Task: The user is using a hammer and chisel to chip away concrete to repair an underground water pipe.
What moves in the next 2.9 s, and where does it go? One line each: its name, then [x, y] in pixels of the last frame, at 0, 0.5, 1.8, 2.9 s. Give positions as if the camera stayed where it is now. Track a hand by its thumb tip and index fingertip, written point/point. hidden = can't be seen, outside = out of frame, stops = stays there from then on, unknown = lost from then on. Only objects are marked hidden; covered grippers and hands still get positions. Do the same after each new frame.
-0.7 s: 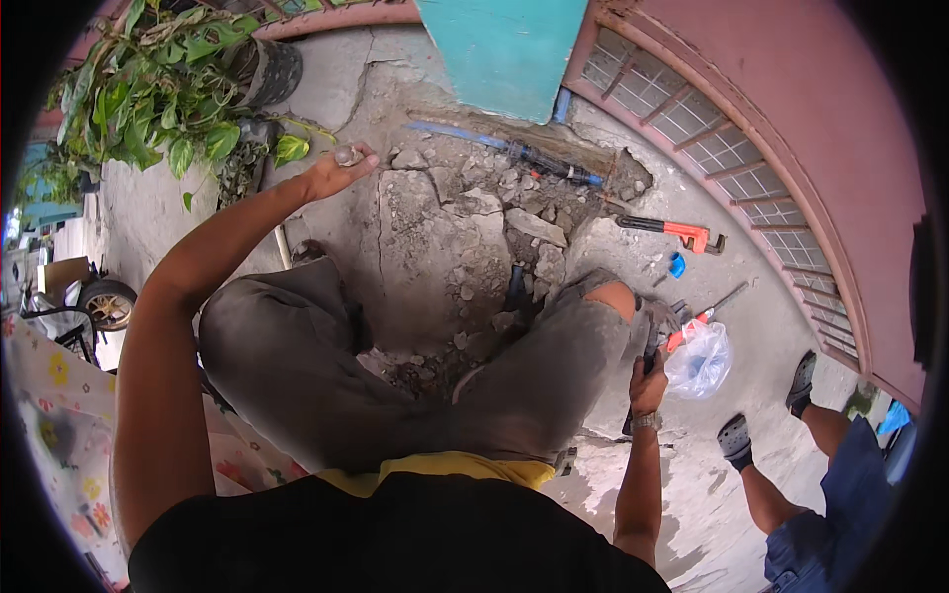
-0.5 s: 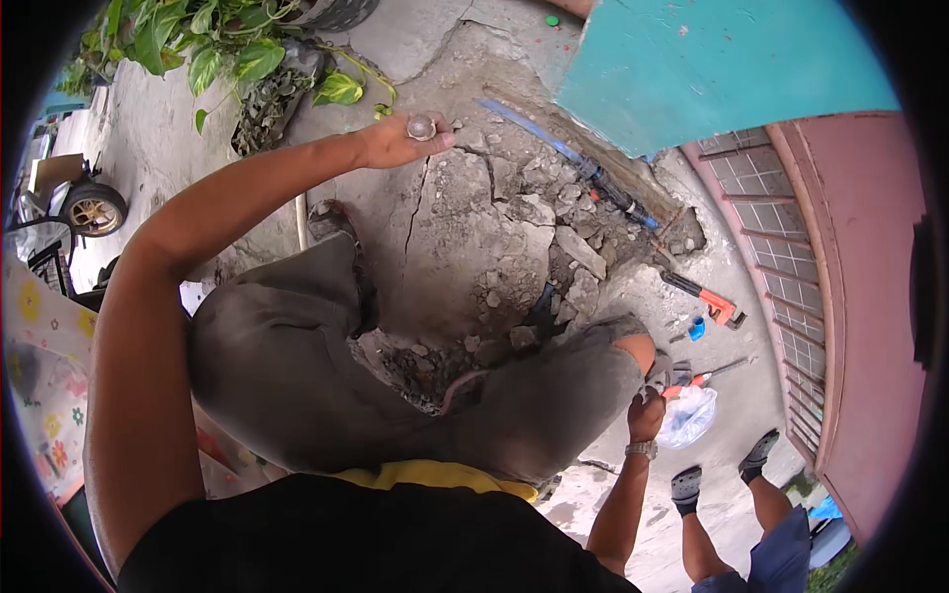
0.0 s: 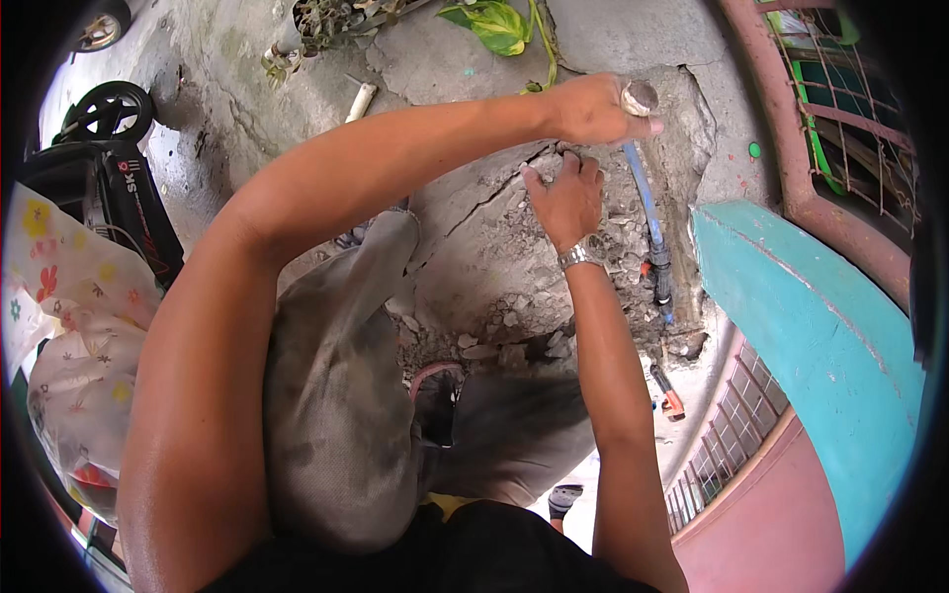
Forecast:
blue-handled chisel: [635, 104] [599, 174] [462, 112] [495, 127]
large flat concrete chunk: [552, 172] [520, 210] [406, 317] [406, 317]
small concrete chunk: hidden hidden [535, 251] [472, 364]
left hand: [660, 120]/[621, 129] [678, 127]/[631, 153] [494, 50]/[483, 82] [545, 95]/[517, 120]
right hand: [538, 173]/[570, 158] [493, 235]/[509, 229] [525, 248]/[546, 231] [555, 223]/[612, 215]

